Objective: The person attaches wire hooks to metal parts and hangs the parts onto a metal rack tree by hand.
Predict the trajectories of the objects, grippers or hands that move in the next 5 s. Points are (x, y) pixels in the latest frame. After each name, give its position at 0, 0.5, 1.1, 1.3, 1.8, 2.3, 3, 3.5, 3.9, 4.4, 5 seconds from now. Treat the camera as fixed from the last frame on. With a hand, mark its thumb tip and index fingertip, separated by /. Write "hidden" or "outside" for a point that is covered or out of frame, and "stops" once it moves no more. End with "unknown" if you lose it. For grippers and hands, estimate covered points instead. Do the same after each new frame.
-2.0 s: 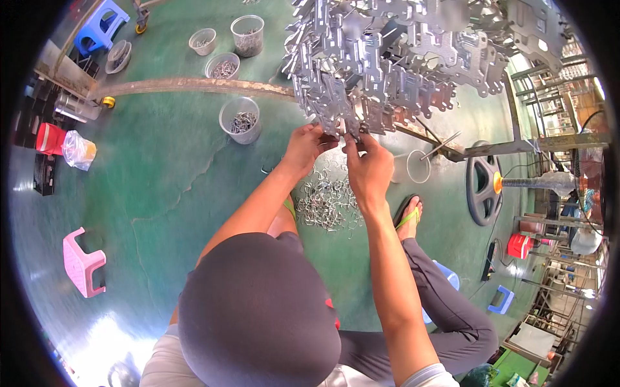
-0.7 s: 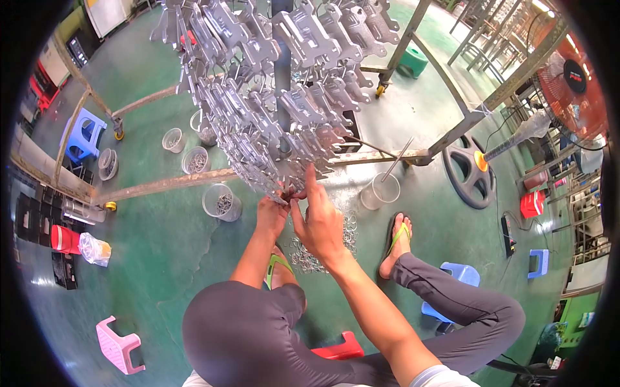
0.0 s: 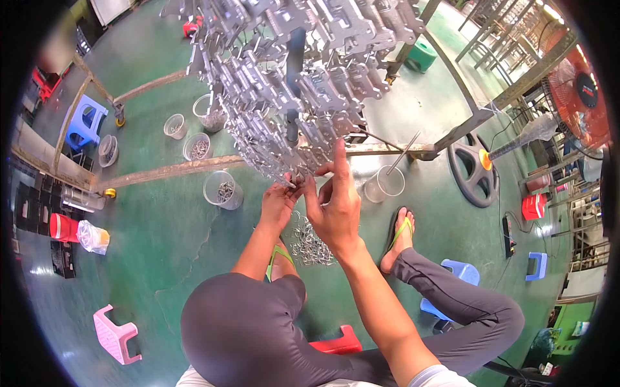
chain of hooked metal plates: (289, 174) hidden hidden hidden (302, 168) (310, 171) (271, 174) (265, 176) (273, 192) stops
left hand: (285, 181)/(291, 175) (287, 186)/(293, 184) (288, 179)/(293, 179) (286, 185)/(291, 183) (289, 181)/(297, 178) (290, 181)/(298, 178) (296, 221)/(292, 203) (299, 224)/(296, 209) (296, 223)/(293, 210) (294, 221)/(291, 204) (296, 219)/(294, 201)
right hand: (312, 180)/(341, 141) (322, 182)/(341, 164) (311, 186)/(316, 189) (308, 186)/(311, 183) (303, 181)/(314, 180) (311, 185)/(322, 187) (295, 234)/(303, 228) (303, 235)/(302, 232) (331, 252)/(333, 251) (335, 245)/(335, 243) (332, 234)/(333, 233)

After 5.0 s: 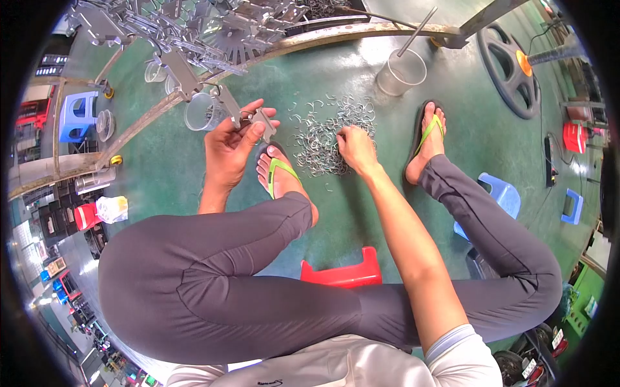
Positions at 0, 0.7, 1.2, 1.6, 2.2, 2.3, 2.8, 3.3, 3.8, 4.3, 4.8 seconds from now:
chain of hooked metal plates: (221, 97) (217, 82) (236, 85) (238, 91) (222, 58) (221, 52) (227, 15) (221, 5) (215, 7) (218, 8) (207, 37)
small wire hook: (340, 137) (344, 102) (231, 79) (253, 110) hidden hidden hidden hidden hidden hidden hidden
left hand: (260, 124)/(260, 101) (262, 127)/(261, 103) (262, 138)/(265, 115) (257, 135)/(262, 118) (264, 142)/(272, 114) (262, 144)/(272, 115) (266, 144)/(273, 113) (262, 142)/(267, 111) stops
right hand: (340, 138)/(341, 136) (343, 106)/(350, 100) (241, 79)/(239, 69) (261, 113)/(260, 101) unknown

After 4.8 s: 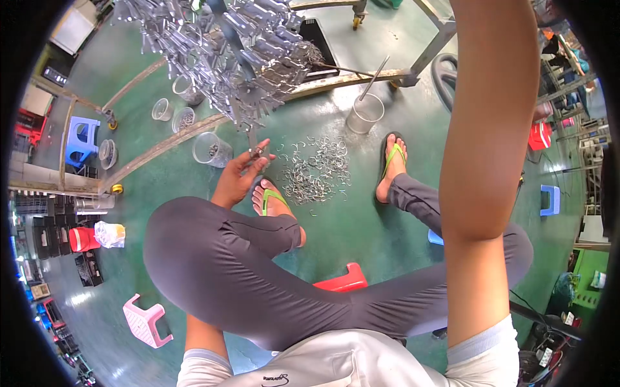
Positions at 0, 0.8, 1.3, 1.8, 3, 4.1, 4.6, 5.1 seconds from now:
chain of hooked metal plates: (229, 87) (218, 122) (224, 120) (241, 91) (156, 25) outside outside (181, 55)

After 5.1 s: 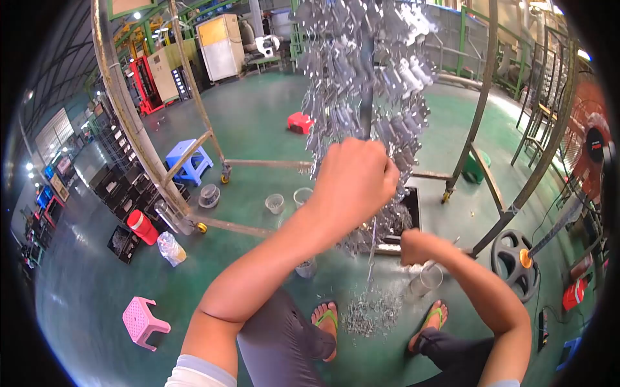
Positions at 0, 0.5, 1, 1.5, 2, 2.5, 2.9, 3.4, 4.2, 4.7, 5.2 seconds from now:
chain of hooked metal plates: (374, 237) (371, 225) (390, 224) (391, 233) (405, 207) (408, 208) (411, 190) (407, 178) (406, 187) (397, 193) hidden
left hand: (388, 161)/(373, 164) (388, 167)/(375, 164) (396, 169)/(376, 167) (405, 169)/(385, 168) (404, 164)/(391, 165) (412, 171)/(403, 167) (404, 88)/(375, 94) (383, 76)/(359, 77) (394, 73)/(379, 90) (391, 74)/(377, 90) unknown
right hand: (405, 263)/(410, 259) (398, 295)/(402, 294) (437, 207)/(430, 205) (429, 160)/(424, 156) (424, 143)/(420, 138) (429, 140)/(425, 136) (422, 119)/(417, 113) (421, 103)/(421, 99) (417, 103)/(417, 98) (411, 114)/(407, 107) unknown

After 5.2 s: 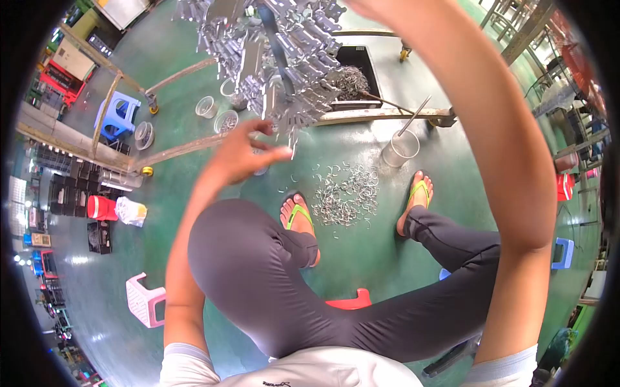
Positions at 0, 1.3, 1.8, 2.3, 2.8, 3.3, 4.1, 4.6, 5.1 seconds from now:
chain of hooked metal plates: hidden (277, 71) (296, 91) (306, 98) (341, 103) (348, 93) (357, 89) (360, 100) (364, 105)
slotted metal plate: hidden outside outside outside (307, 4) (325, 14) (323, 6) outside (253, 16)

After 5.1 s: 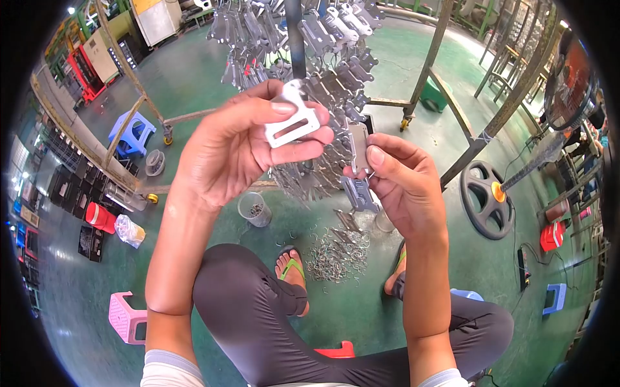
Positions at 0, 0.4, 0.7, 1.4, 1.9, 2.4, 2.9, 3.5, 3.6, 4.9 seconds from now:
chain of hooked metal plates: (358, 191) (362, 194) (363, 193) (363, 198) (368, 203) (372, 205) (375, 205) (372, 204) (364, 202) (364, 202)
slotted metal plate: (292, 118) (291, 144) (295, 141) (299, 168) (264, 131) (282, 151) (285, 152) (288, 151) (293, 147) (307, 147)
bent wire hook: hidden hidden hidden (316, 171) (335, 118) (352, 139) (352, 141) (353, 152) (357, 152) (375, 151)
left hand: (282, 101)/(302, 89) (309, 111)/(323, 133) (304, 107)/(321, 130) (331, 136)/(334, 161) (321, 120)/(321, 123) (331, 140)/(337, 136) (335, 143)/(340, 142) (333, 153)/(337, 149) (336, 152)/(339, 149) (296, 107)/(333, 134)
right hand: (377, 152)/(367, 138) (379, 158)/(369, 145) (381, 160)/(371, 145) (377, 167)/(368, 153) (380, 171)/(369, 160) (384, 175)/(374, 161) (386, 174)/(376, 162) (381, 181)/(370, 165) (376, 178)/(365, 163) (381, 160)/(377, 154)

